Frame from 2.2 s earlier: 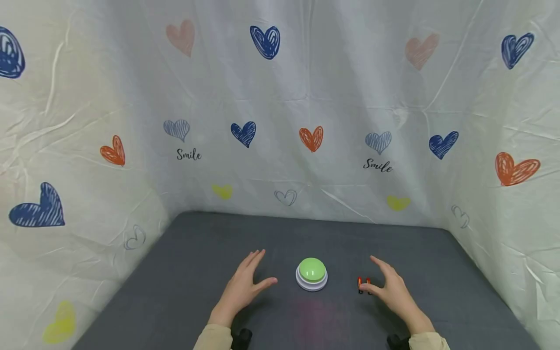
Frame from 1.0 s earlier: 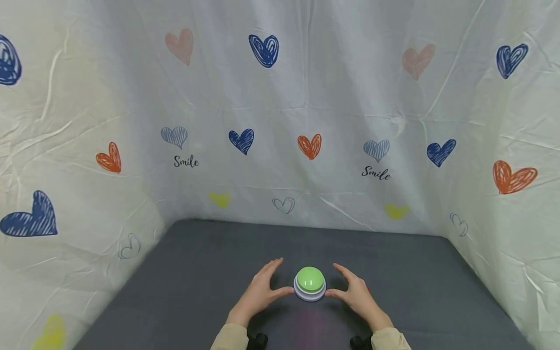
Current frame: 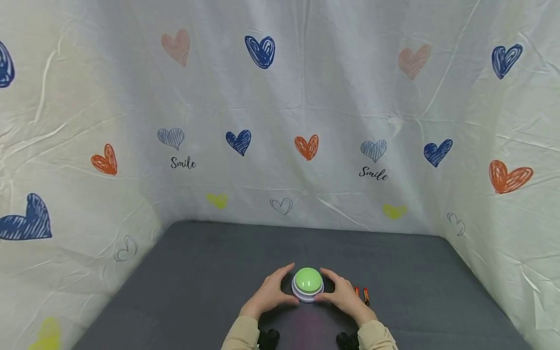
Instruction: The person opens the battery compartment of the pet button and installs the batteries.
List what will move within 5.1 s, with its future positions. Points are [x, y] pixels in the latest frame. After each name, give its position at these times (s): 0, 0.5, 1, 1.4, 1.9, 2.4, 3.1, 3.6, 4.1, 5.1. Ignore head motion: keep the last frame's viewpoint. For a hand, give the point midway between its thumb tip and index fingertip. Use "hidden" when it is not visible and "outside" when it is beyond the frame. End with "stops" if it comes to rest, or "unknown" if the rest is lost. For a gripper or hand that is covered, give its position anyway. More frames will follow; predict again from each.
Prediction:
round green and white pet button: [308, 285] [308, 285] [308, 285] [309, 281] [308, 273] [308, 280] [308, 284] [306, 286] stops
right hand: [299, 279] [297, 279] [297, 278] [300, 274] [302, 268] [299, 277] [298, 282] [296, 285] [295, 288] [290, 296]

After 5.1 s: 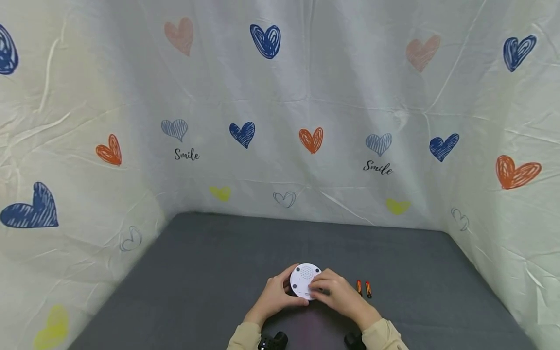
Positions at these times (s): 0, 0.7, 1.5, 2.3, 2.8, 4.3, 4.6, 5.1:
white battery cover: [304, 291] [305, 291] [308, 289] [308, 284] [307, 284] [399, 279] [402, 284] [402, 286]
right hand: [293, 289] [291, 289] [294, 287] [293, 282] [292, 282] [379, 273] [382, 278] [382, 279]

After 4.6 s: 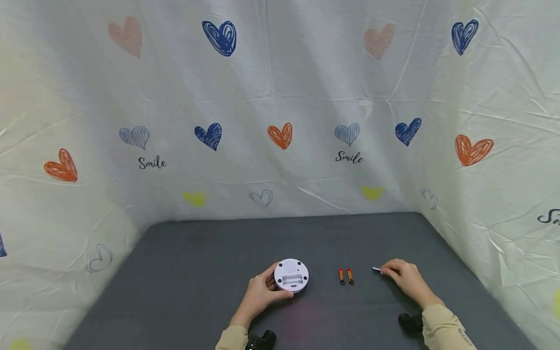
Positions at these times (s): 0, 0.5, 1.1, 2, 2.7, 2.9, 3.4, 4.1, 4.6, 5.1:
orange and black battery: [351, 276] [351, 276] [351, 276] [350, 275] [329, 268] [315, 269] [297, 274] [291, 279] stops
right hand: [361, 267] [361, 267] [335, 266] [331, 273] [311, 268] [297, 268] [280, 273] [274, 277] [285, 275] [282, 274]

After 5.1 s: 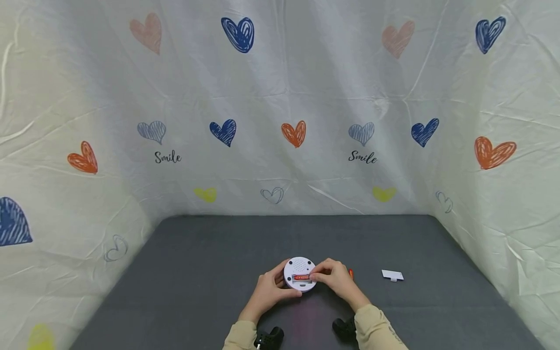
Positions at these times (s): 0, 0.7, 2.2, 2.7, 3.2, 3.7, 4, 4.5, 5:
orange and black battery: [352, 274] [352, 274] [352, 274] [352, 275] [352, 274] [350, 274] [350, 270] [341, 269] [316, 270]
right hand: [293, 272] [292, 272] [328, 263] [332, 268] [331, 270] [330, 272] [330, 269] [320, 265] [297, 266]

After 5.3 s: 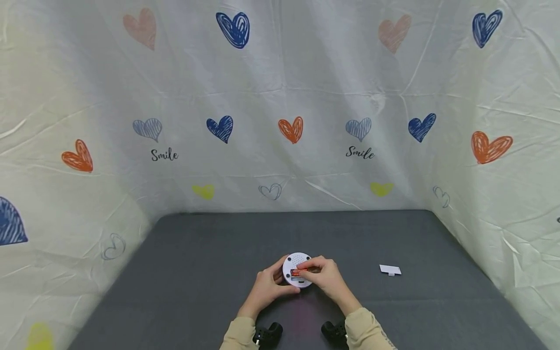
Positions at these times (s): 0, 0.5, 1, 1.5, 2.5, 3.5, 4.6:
right hand: [282, 267] [278, 274] [280, 274] [273, 274] [277, 274] [279, 274] [348, 260]

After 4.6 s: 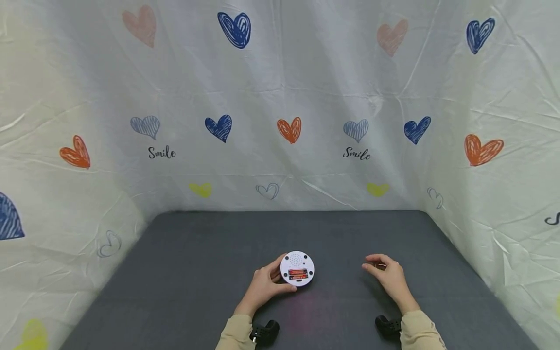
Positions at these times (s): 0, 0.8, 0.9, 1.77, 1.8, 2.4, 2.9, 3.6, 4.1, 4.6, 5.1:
white battery cover: [382, 267] [385, 269] [385, 269] [375, 259] [374, 258] [337, 252] [306, 261] [296, 271] [296, 272] stops
right hand: [345, 259] [363, 265] [364, 266] [357, 257] [356, 256] [321, 252] [292, 261] [280, 271] [280, 271] [280, 272] [284, 269]

